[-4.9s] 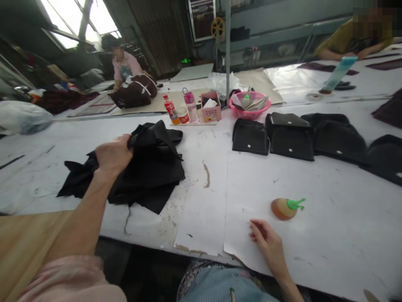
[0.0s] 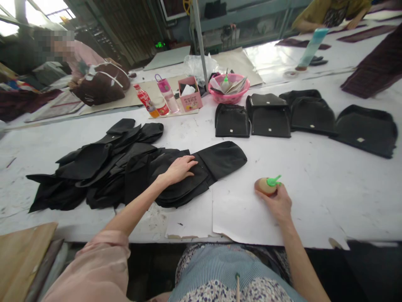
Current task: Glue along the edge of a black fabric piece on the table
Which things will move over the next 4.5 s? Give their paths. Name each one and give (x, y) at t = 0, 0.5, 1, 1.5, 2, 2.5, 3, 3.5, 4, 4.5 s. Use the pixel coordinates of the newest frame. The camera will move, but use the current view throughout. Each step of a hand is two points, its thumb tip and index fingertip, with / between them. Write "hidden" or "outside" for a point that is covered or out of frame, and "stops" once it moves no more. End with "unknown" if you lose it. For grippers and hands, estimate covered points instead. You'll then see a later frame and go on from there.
glue bottle with green nozzle: (266, 186) (267, 185) (303, 194) (306, 204) stops
rounded black fabric piece with white sticker: (182, 178) (182, 183) (249, 202) (249, 201) (249, 200) (249, 199) (255, 196) (250, 200) stops
left hand: (193, 172)/(197, 165) (198, 167)/(194, 167) (257, 176)/(257, 175) (245, 237)/(253, 210) (248, 234)/(251, 229) (245, 223)/(244, 226) (261, 137)/(262, 137) (254, 198)/(261, 187) (256, 176)/(257, 178) (255, 174)/(257, 178)
right hand: (257, 189)/(270, 186) (256, 189)/(270, 186) (287, 193)/(301, 194) (294, 202)/(311, 202) (293, 203)/(311, 201) (295, 203)/(311, 202) stops

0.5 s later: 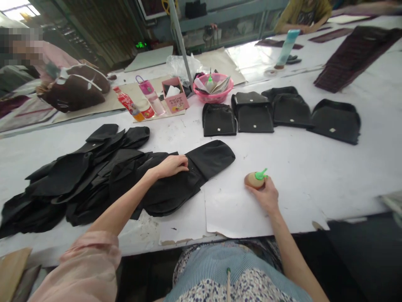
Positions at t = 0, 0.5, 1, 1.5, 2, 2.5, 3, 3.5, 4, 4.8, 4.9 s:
glue bottle with green nozzle: (255, 180) (287, 184) (291, 193) (291, 194) (292, 193) (292, 194) (292, 195) (291, 194) (292, 194) (297, 195) (298, 195)
rounded black fabric piece with white sticker: (173, 186) (240, 197) (240, 196) (240, 195) (240, 194) (245, 191) (240, 195) (240, 192) (239, 193) (244, 202) (241, 197)
left hand: (188, 168)/(184, 169) (246, 172)/(245, 171) (238, 232)/(244, 205) (241, 229)/(243, 223) (238, 218)/(237, 222) (246, 134)/(247, 134) (244, 193)/(250, 182) (245, 172)/(246, 174) (243, 170)/(246, 173) (260, 172)/(257, 171) (257, 172)/(254, 171)
right hand: (246, 184)/(258, 180) (273, 185)/(286, 184) (280, 193)/(295, 191) (280, 194)/(295, 190) (281, 194)/(295, 191) (282, 193)/(296, 191) (284, 193)/(297, 190) (284, 193)/(296, 189) (284, 193)/(297, 190) (287, 194)/(300, 191) (287, 194)/(300, 192)

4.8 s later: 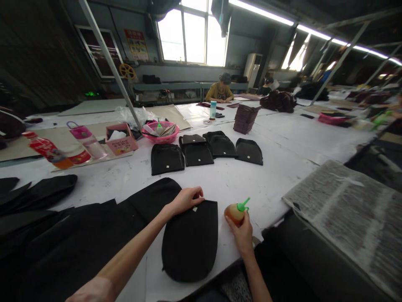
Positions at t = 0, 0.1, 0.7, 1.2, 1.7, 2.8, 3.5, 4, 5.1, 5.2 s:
glue bottle with green nozzle: (235, 213) (235, 213) (233, 211) (236, 236) (240, 231) (241, 224) (238, 227) (237, 227) (239, 219) (238, 217)
rounded black fabric piece with white sticker: (191, 239) (191, 234) (193, 226) stops
left hand: (202, 199)/(200, 199) (202, 200)/(200, 200) (215, 244)/(212, 218) stops
right hand: (227, 215)/(237, 209) (226, 215)/(237, 209) (226, 216)/(235, 207) (233, 235)/(233, 228) (236, 231)/(240, 223) (243, 221)/(242, 215) (238, 229)/(238, 220) (235, 232)/(238, 220) (234, 222)/(243, 210) (233, 221)/(243, 208)

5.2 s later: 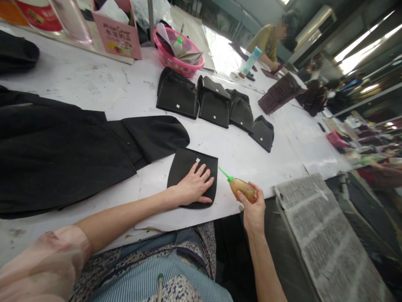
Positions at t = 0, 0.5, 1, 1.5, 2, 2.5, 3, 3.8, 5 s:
glue bottle with green nozzle: (242, 189) (237, 180) (234, 176) (235, 174) (236, 175) (236, 184) (237, 190) (238, 199) (239, 219)
right hand: (238, 191)/(249, 184) (231, 183)/(243, 174) (230, 178)/(240, 170) (230, 176)/(240, 168) (230, 177)/(241, 169) (230, 185)/(241, 176) (231, 192)/(241, 182) (232, 201)/(243, 191) (233, 222)/(245, 210)

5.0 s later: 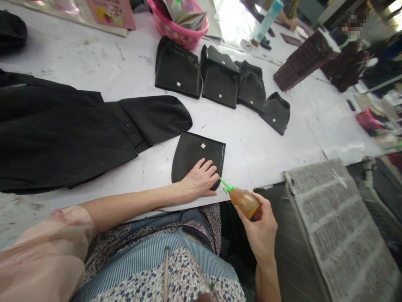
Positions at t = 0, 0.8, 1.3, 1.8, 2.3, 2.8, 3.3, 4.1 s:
glue bottle with green nozzle: (244, 202) (245, 209) (244, 206) (243, 215) (242, 218) (242, 212) stops
right hand: (238, 205)/(251, 194) (238, 212)/(251, 201) (238, 209)/(251, 199) (237, 218)/(250, 206) (236, 221)/(249, 209) (235, 216)/(247, 205) (236, 217)/(248, 205) (233, 215)/(246, 203)

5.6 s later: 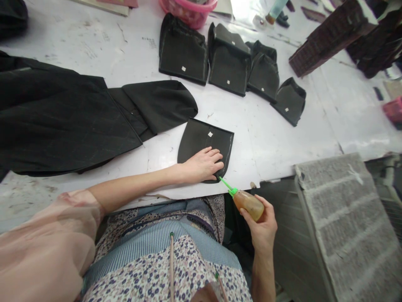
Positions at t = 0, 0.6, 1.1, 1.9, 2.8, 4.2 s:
glue bottle with green nozzle: (248, 204) (249, 205) (249, 205) (250, 204) (251, 201) (250, 179)
right hand: (241, 208)/(254, 196) (241, 209)/(255, 197) (242, 209)/(255, 198) (243, 207)/(257, 197) (244, 204)/(258, 195) (249, 180)/(250, 171)

